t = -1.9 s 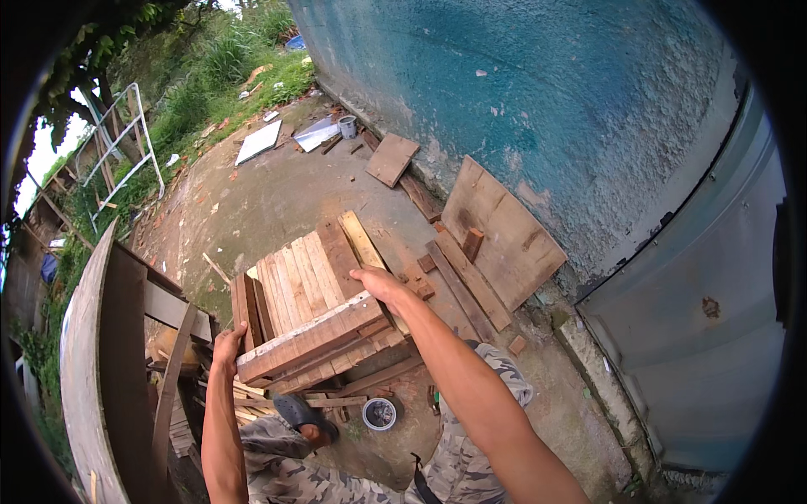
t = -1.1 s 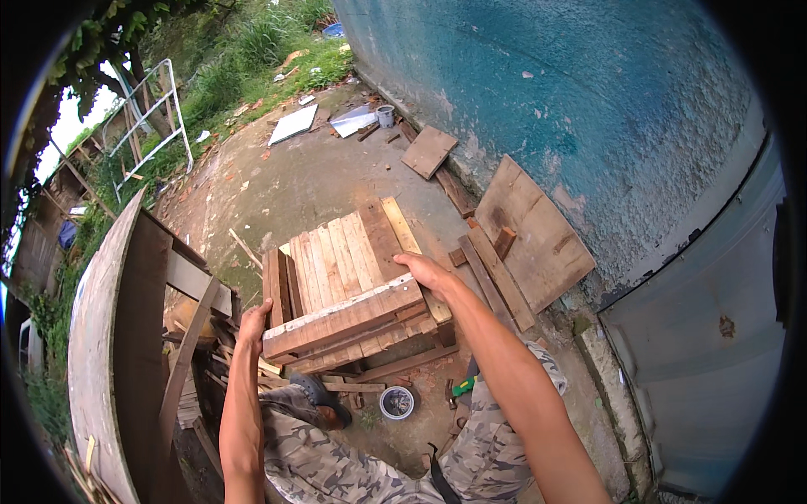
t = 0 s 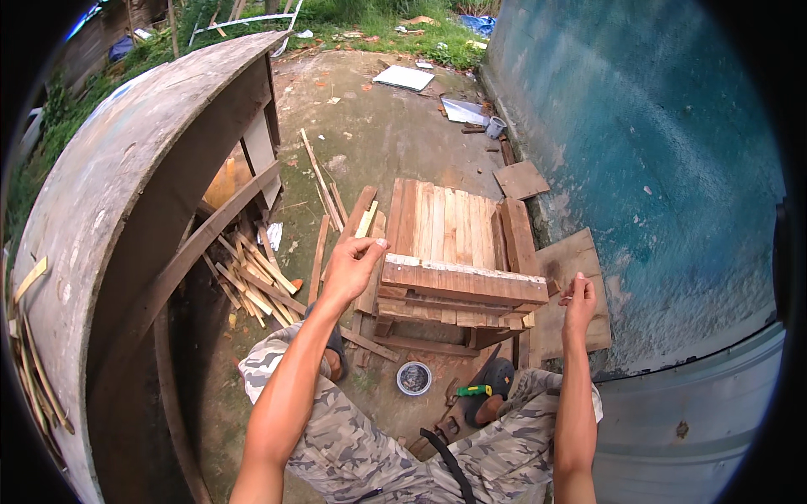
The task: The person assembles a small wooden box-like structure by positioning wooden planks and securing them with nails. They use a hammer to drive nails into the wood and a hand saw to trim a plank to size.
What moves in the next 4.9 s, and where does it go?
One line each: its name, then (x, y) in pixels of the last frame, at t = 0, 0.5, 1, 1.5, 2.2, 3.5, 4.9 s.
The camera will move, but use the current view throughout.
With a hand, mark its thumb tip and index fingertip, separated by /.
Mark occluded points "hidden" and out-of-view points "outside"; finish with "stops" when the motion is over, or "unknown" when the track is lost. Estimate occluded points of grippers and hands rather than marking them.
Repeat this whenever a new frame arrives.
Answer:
claw hammer with green handle: (469, 392) (468, 390) (458, 398) (464, 387) (453, 307) (402, 255) (410, 256)
left hand: (383, 244)/(382, 243) (387, 255)/(393, 255) (391, 263)/(386, 261) (389, 269)/(387, 263) (395, 266)/(396, 259) (395, 275)/(398, 268) (391, 279)/(394, 270)
right hand: (582, 275)/(570, 282) (486, 383)/(495, 373) (465, 402)/(464, 396) (461, 401)/(468, 402) (465, 325)/(475, 301) (430, 276)/(438, 246) (425, 285)/(430, 256)

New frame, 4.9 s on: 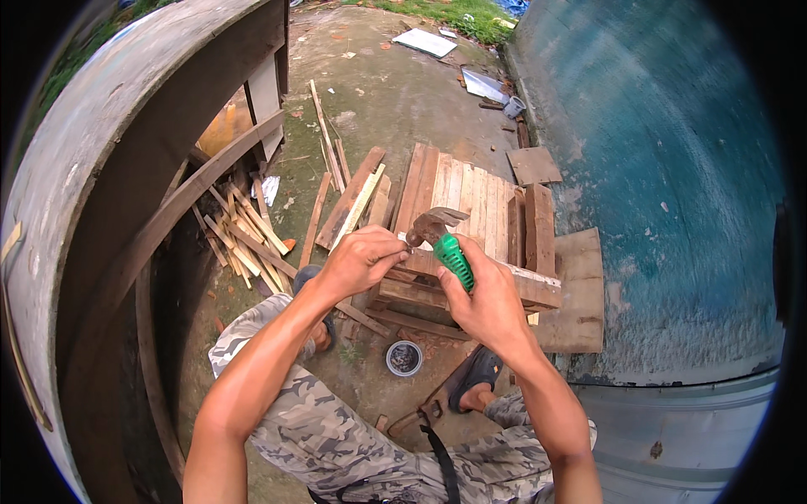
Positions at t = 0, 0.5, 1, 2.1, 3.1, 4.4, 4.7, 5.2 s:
claw hammer with green handle: (449, 252) (485, 232) (454, 246) (473, 249) (446, 259) (486, 241) (499, 235) (452, 253)
right hand: (443, 275)/(453, 242) (466, 256)/(487, 218) (450, 266)/(462, 232) (465, 267)/(478, 239) (443, 279)/(454, 251) (459, 259)/(472, 243) (474, 249)/(484, 235) (446, 272)/(457, 253)

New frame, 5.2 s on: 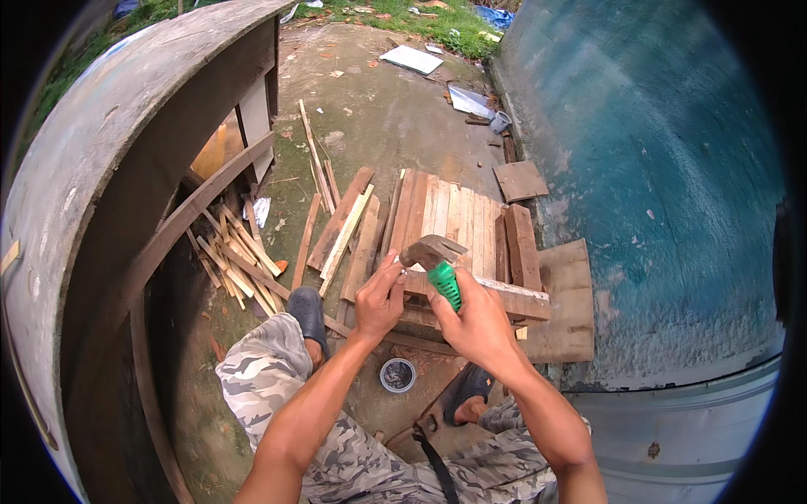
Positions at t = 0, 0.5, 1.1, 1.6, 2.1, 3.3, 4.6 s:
small wooden box-like frame: (469, 255) (469, 255) (467, 254) (466, 252) (454, 245) stops
claw hammer with green handle: (441, 276) (478, 275) (547, 312) (556, 313) (453, 278) (507, 282) (486, 258)
left hand: (401, 273)/(404, 262) (398, 273)/(402, 262) (413, 240)/(394, 226) (429, 231)/(388, 216) (433, 237)/(384, 223) (433, 240)/(387, 221) (431, 236)/(385, 215)
right hand: (436, 295)/(446, 275) (467, 290)/(479, 289) (527, 312)/(538, 317) (543, 305)/(561, 304) (441, 297)/(450, 286) (460, 284)/(468, 279) (461, 277)/(474, 265)

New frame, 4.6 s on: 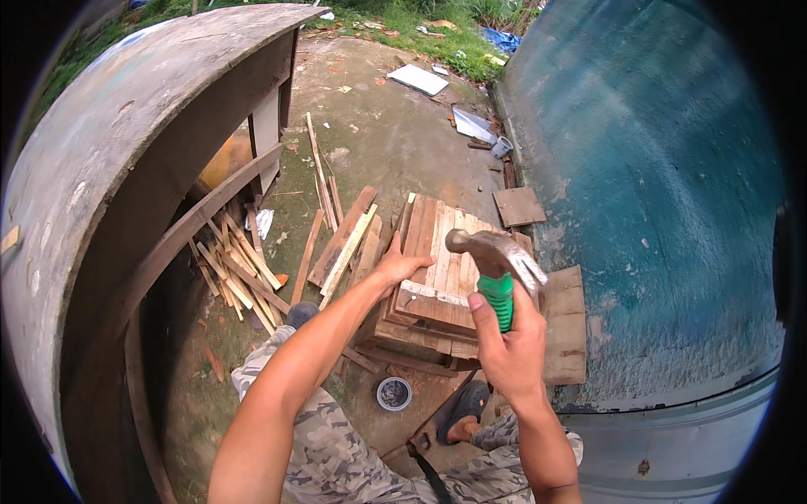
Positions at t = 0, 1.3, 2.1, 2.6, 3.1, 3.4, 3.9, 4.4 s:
claw hammer with green handle: (496, 287) (444, 316) (522, 286) (449, 314) (455, 312) (439, 317) (472, 307) (561, 317)
right hand: (472, 305)/(483, 293) (440, 326)/(451, 317) (490, 301)/(498, 300) (443, 324)/(452, 315) (445, 327)/(456, 318) (436, 329)/(446, 315) (454, 323)/(461, 317) (488, 318)/(498, 290)

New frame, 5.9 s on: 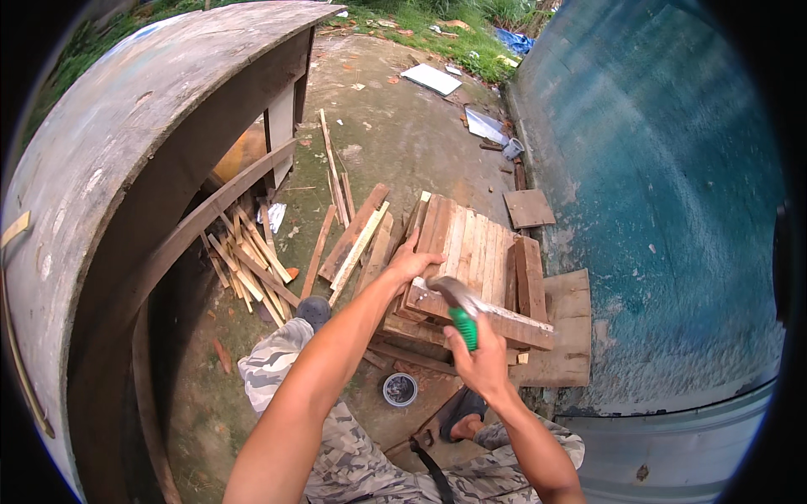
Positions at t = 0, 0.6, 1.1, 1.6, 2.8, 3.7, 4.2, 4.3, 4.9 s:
claw hammer with green handle: (463, 319) (614, 297) (462, 305) (469, 309) (442, 324) (489, 303) (442, 332) (472, 306) (450, 321)
right hand: (492, 326)/(493, 320) (586, 307)/(574, 299) (460, 323)/(470, 323) (451, 330)/(463, 327) (436, 332)/(450, 329) (456, 332)/(465, 327) (464, 323)/(472, 317) stops

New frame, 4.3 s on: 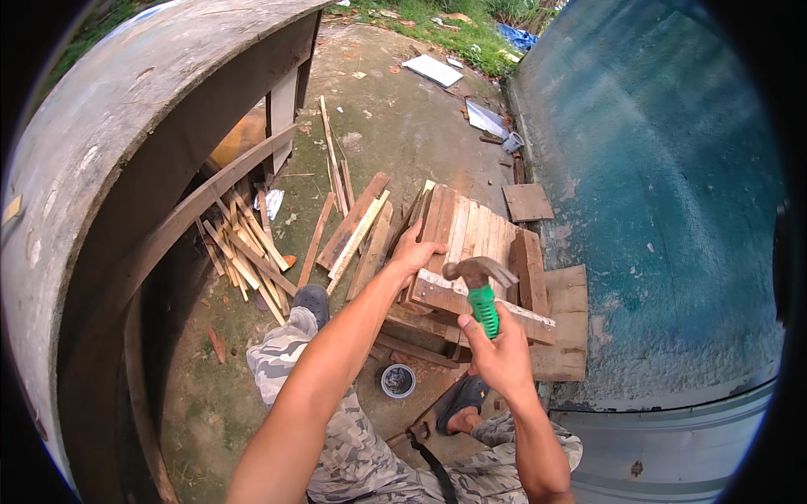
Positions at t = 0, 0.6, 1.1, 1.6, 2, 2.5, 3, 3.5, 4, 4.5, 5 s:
small wooden box-like frame: (484, 265) (484, 265) (484, 265) (495, 278) (496, 278) (500, 282) (501, 282) (500, 282) (504, 286) (519, 301) (545, 315)
claw hammer with green handle: (480, 297) (459, 311) (477, 301) (451, 304) (473, 293) (493, 322) (495, 316) (499, 316) (498, 315) (563, 325) (546, 328)
left hand: (446, 250)/(422, 224) (443, 250)/(421, 222) (442, 249)/(415, 221) (441, 248)/(417, 224) (436, 245)/(410, 218) (434, 260)/(403, 210) (434, 257)/(403, 207) (436, 255)/(409, 207) (439, 247)/(418, 221) (424, 265)/(394, 248) (448, 310)/(436, 255)
right hand: (470, 317)/(477, 313) (473, 321)/(482, 314) (458, 328)/(467, 310) (448, 333)/(460, 321) (472, 324)/(482, 315) (489, 340)/(508, 305) (491, 336)/(509, 305) (493, 335)/(510, 305) (492, 332)/(508, 306) (546, 330)/(548, 329) (533, 325)/(526, 330)

